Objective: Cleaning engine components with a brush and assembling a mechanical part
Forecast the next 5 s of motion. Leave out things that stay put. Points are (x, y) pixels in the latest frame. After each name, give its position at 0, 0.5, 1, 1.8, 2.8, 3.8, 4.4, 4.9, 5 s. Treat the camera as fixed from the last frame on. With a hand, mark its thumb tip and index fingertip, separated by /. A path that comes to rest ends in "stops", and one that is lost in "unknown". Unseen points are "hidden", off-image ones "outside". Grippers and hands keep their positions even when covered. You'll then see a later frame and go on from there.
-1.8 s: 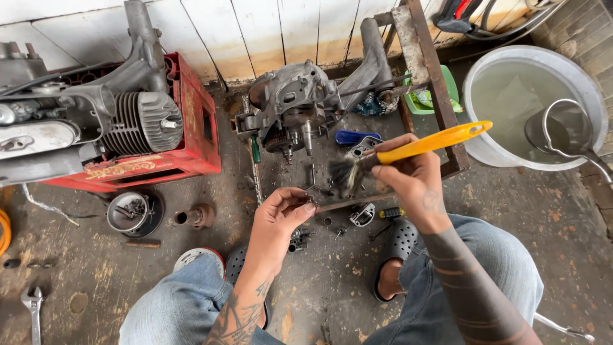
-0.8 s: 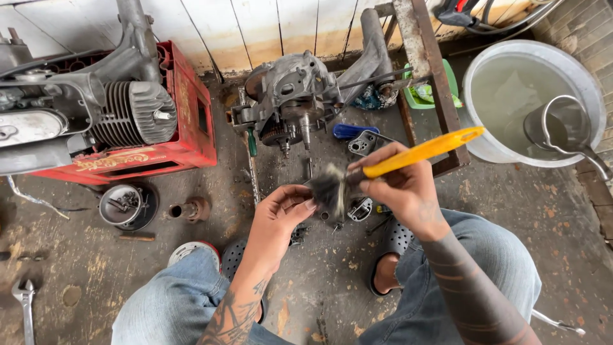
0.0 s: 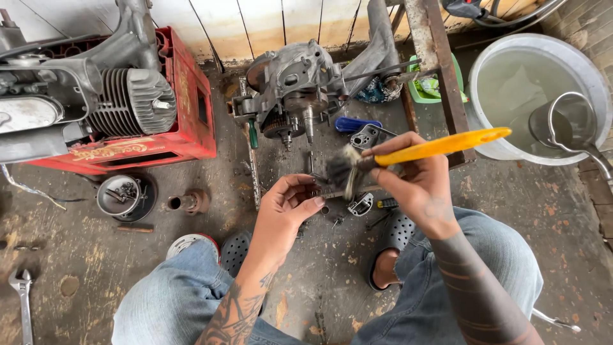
yellow-handled brush: (416, 151) (418, 152) (405, 159) (408, 160) (407, 150) (408, 161) (408, 157) (414, 146) (403, 157)
small metal coil spring: (317, 190) (316, 187) (315, 188) (310, 186) (307, 185) (308, 185) (317, 192) (325, 199) (322, 198)
left hand: (325, 200)/(315, 181) (324, 198)/(312, 178) (322, 197)/(313, 178) (315, 192)/(305, 169) (312, 191)/(306, 181) (315, 194)/(305, 174) (327, 200)/(312, 177) (329, 203)/(312, 182) (328, 203)/(308, 184)
right hand: (371, 173)/(372, 156) (375, 173)/(376, 155) (371, 181)/(370, 165) (366, 186)/(367, 165) (368, 179)/(368, 159) (363, 183)/(365, 162) (365, 179)/(367, 158) (369, 175)/(371, 151) (365, 181)/(366, 158)

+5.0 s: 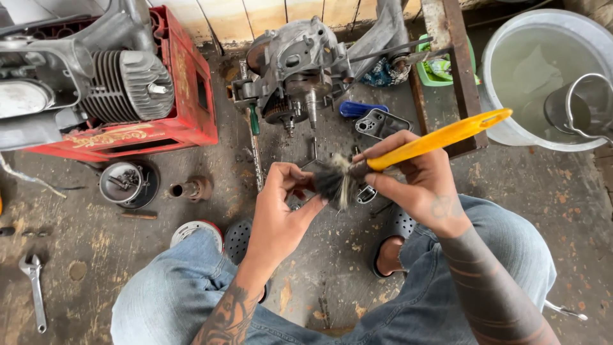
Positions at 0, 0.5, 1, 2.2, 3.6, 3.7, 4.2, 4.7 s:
yellow-handled brush: (410, 150) (420, 155) (424, 141) (329, 259) stops
small metal coil spring: (323, 194) (304, 186) (283, 178) (273, 226) hidden hidden hidden hidden
left hand: (330, 200)/(308, 180) (330, 205)/(310, 187) (283, 181)/(277, 170) (281, 231)/(276, 222) (294, 246)/(292, 242) (294, 245)/(290, 240) (289, 262)/(285, 252) (290, 267)/(286, 255)
right hand: (369, 177)/(370, 152) (374, 185)/(376, 162) (398, 163)/(395, 146) (338, 270)/(333, 251) (339, 243)/(338, 244) (343, 243)/(343, 242) (343, 218)/(347, 228) (339, 213)/(345, 222)

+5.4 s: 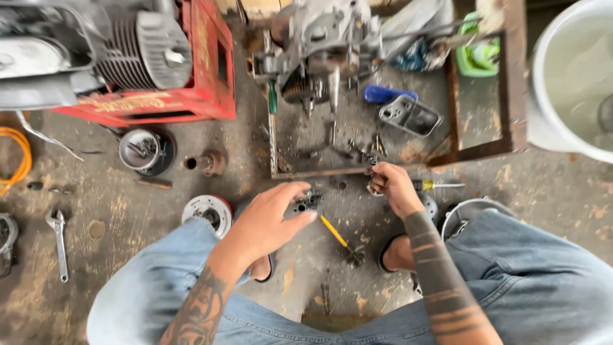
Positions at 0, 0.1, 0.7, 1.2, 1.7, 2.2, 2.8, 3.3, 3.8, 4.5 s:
small metal coil spring: hidden hidden hidden hidden hidden (450, 213) (454, 223) (453, 231) (452, 233) (435, 181)
carburetor top cover with thin rod: (371, 167) (381, 157) (369, 238) (343, 264) (327, 276) (333, 272) (334, 275) (331, 288) (330, 290) (315, 286)
left hand: (309, 218)/(307, 189) (321, 206)/(319, 172) (348, 210)/(347, 148) (348, 235)/(340, 194) (335, 236)/(331, 209) (334, 238)/(340, 222) (332, 238)/(337, 217) (334, 243)/(343, 226) (333, 241)/(342, 230) (320, 237)/(325, 209)
right hand: (374, 167)/(376, 175) (384, 160)/(386, 169) (369, 195)/(373, 174) (373, 197)/(358, 189) (378, 204)/(381, 192) (395, 206)/(392, 191) (393, 219)/(393, 209) (394, 225)/(397, 214) (393, 225)/(395, 215) (449, 184)/(437, 168)

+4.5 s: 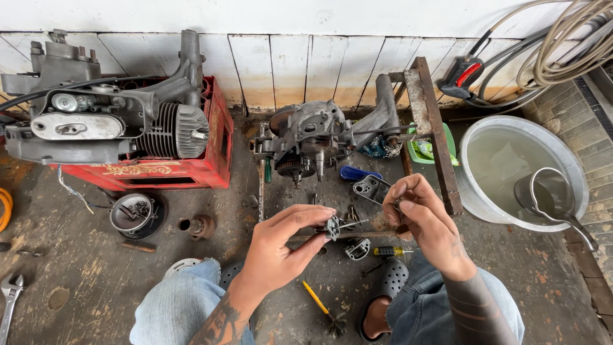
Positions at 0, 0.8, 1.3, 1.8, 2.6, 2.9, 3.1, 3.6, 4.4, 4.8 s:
small metal coil spring: (397, 206) (380, 219) (377, 219) (375, 217) (374, 219) (372, 219) (372, 219) (373, 219) (364, 231) (363, 233)
right hand: (406, 208)/(398, 196) (391, 219)/(386, 198) (393, 223)/(390, 202) (385, 230)/(373, 195) (381, 233)/(377, 210) (381, 235)/(378, 210) (379, 237)/(377, 213) (381, 236)/(380, 214) (373, 247)/(374, 227) (372, 248)/(374, 232)

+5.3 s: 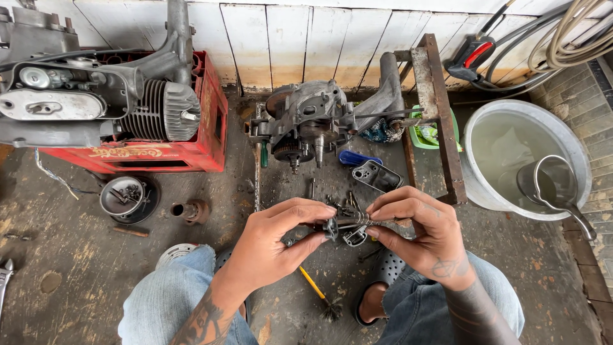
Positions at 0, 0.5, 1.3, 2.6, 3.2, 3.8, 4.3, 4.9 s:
small metal coil spring: (362, 219) (358, 219) (352, 222) (341, 218) (340, 221) (338, 228) (339, 229) (348, 232)
right hand: (370, 236)/(376, 221) (367, 234)/(373, 222) (361, 237)/(366, 227) (353, 233)/(351, 210) (356, 235)/(347, 219) (349, 241)/(341, 226) (347, 242)/(348, 226) (353, 248)/(359, 221)

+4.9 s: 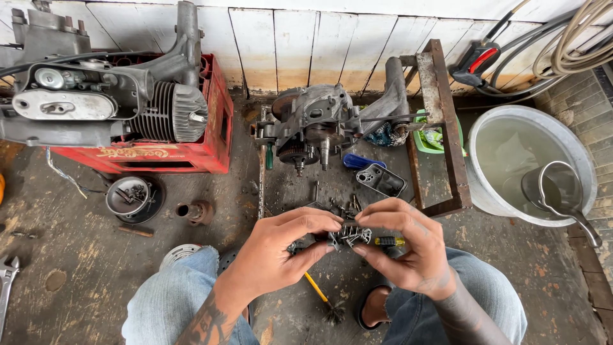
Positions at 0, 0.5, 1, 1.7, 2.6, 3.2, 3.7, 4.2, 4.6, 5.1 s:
small metal coil spring: (352, 234) (349, 232) (346, 233) (346, 235) (350, 232) (228, 207) (259, 219) (283, 228) (290, 224) (306, 211)
carburetor top cover with thin rod: (334, 238) (333, 238) (333, 238) (333, 239) (333, 239) (216, 219) (208, 269) (275, 236) (282, 231) (299, 217)
left hand: (328, 250)/(335, 229) (326, 249)/(334, 229) (324, 249)/(334, 227) (325, 249)/(340, 226) (324, 250)/(333, 230) (211, 239)/(207, 213) (200, 294)/(196, 263) (272, 248)/(270, 231) (277, 240)/(277, 225) (294, 225)/(297, 210)
right hand: (358, 250)/(363, 224) (357, 247)/(357, 227) (354, 245)/(350, 228) (352, 245)/(349, 228) (355, 247)/(361, 215) (320, 338)/outside (356, 291)/(349, 281) (391, 262)/(395, 252) (390, 262)/(395, 255) (380, 266)/(383, 259)

